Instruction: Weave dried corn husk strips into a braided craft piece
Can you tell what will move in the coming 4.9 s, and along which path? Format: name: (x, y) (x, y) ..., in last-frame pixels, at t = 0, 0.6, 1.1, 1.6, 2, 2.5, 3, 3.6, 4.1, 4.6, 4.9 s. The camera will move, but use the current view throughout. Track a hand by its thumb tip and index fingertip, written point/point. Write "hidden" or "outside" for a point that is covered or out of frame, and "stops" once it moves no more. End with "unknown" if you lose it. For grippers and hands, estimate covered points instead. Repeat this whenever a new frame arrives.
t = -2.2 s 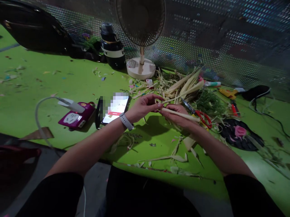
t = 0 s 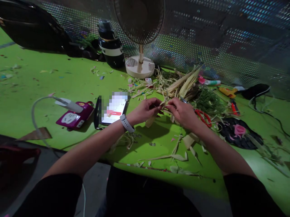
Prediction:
braided corn husk strips: (163, 107) (164, 107) (164, 106) (164, 106) (163, 107) (165, 110) (166, 106) (168, 108) (168, 111) (171, 123) (169, 122)
left hand: (165, 109)/(163, 108) (161, 104)/(157, 105) (159, 103)/(156, 104) (161, 104)/(157, 101) (164, 109)/(158, 104) (164, 112)/(160, 110) (163, 108)/(158, 106) (164, 112)/(164, 109) (167, 112)/(167, 110) (171, 129)/(171, 132) (164, 120)/(168, 122)
right hand: (166, 106)/(167, 107) (169, 110)/(163, 102) (173, 112)/(166, 109) (174, 115)/(171, 114) (164, 109)/(166, 115) (168, 112)/(169, 118) (168, 109)/(168, 103) (174, 104)/(173, 103) (168, 106)/(167, 106) (171, 99)/(172, 100) (168, 107)/(168, 107)

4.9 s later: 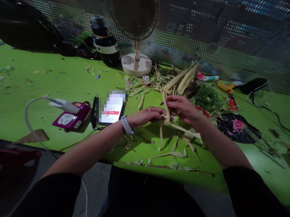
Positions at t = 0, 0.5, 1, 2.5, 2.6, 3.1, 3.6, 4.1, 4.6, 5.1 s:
braided corn husk strips: (167, 120) (169, 122) (169, 123) (157, 98) (157, 98) (162, 98) (158, 101) (158, 100) (167, 117) (168, 123)
left hand: (162, 118)/(166, 120) (175, 122)/(175, 128) (174, 127)/(171, 131) (160, 98)/(159, 98) (158, 97)/(157, 97) (163, 101)/(161, 97) (164, 102)/(160, 105) (161, 103)/(161, 103) (173, 119)/(166, 130) (174, 126)/(173, 133)
right hand: (165, 104)/(166, 105) (164, 99)/(167, 103) (161, 102)/(164, 108) (153, 115)/(156, 122) (152, 118)/(155, 124) (172, 92)/(171, 107) (162, 108)/(165, 113) (163, 112)/(166, 115) (164, 103)/(160, 107) (160, 102)/(160, 107)

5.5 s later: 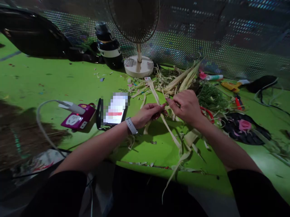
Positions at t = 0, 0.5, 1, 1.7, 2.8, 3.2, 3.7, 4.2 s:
braided corn husk strips: (163, 110) (168, 116) (157, 97) (158, 103) (163, 106) (163, 107) (166, 103) (167, 113)
left hand: (167, 105)/(165, 114) (173, 114)/(167, 123) (157, 96)/(162, 97) (161, 98)/(162, 100) (167, 105)/(164, 111) (171, 110)/(167, 113) (164, 103)/(167, 108) (169, 115)/(168, 117)

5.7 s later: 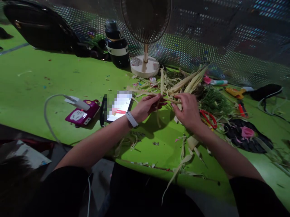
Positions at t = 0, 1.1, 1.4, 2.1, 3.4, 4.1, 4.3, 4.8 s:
braided corn husk strips: (165, 99) (165, 105) (166, 105) (169, 104) (167, 103) (171, 105) (171, 104) (168, 102)
left hand: (161, 94)/(164, 97) (166, 110)/(168, 107) (167, 110)/(169, 106) (170, 111)/(167, 106) (168, 110)/(166, 100) (170, 104)/(170, 99) (170, 104)/(170, 100) (168, 103)/(168, 99)

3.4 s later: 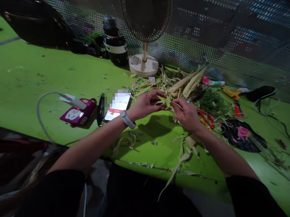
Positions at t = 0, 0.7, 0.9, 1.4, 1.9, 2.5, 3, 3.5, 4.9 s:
braided corn husk strips: (166, 102) (170, 104) (170, 104) (167, 102) (158, 94) (166, 104) (165, 98) (167, 101) (167, 105)
left hand: (167, 110)/(165, 99) (170, 104)/(170, 99) (170, 104)/(169, 100) (168, 103)/(167, 99) (158, 91)/(156, 89) (166, 105)/(166, 105) (166, 101)/(164, 101) (166, 103)/(161, 99) (169, 109)/(161, 102)
right hand: (171, 105)/(169, 106) (172, 110)/(168, 107) (172, 109)/(170, 107) (173, 102)/(175, 102) (165, 107)/(169, 100) (177, 103)/(175, 102) (180, 95)/(184, 87) (185, 100)/(183, 99) (170, 108)/(171, 109)

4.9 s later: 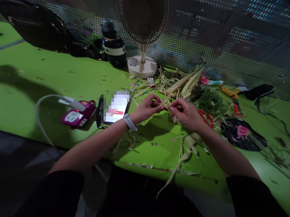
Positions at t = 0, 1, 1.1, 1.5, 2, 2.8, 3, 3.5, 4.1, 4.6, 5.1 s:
braided corn husk strips: (166, 105) (167, 106) (169, 107) (169, 111) (172, 122) (170, 117) (169, 116) (163, 101) (160, 102) (162, 98) (161, 99)
left hand: (168, 109)/(160, 103) (169, 113)/(162, 108) (169, 116)/(164, 111) (169, 115)/(166, 110) (172, 125)/(171, 127) (173, 116)/(171, 118) (175, 120)/(171, 122) (168, 103)/(161, 109) (167, 105)/(159, 110) (163, 98)/(167, 98) (165, 99)/(167, 100)
right hand: (169, 109)/(170, 109) (171, 107)/(171, 103) (172, 106)/(173, 102) (170, 106)/(170, 109) (169, 106)/(168, 108) (169, 106)/(176, 114) (171, 104)/(176, 113) (170, 106)/(176, 111) (166, 110)/(172, 115) (164, 111)/(166, 115) (156, 115)/(158, 123)

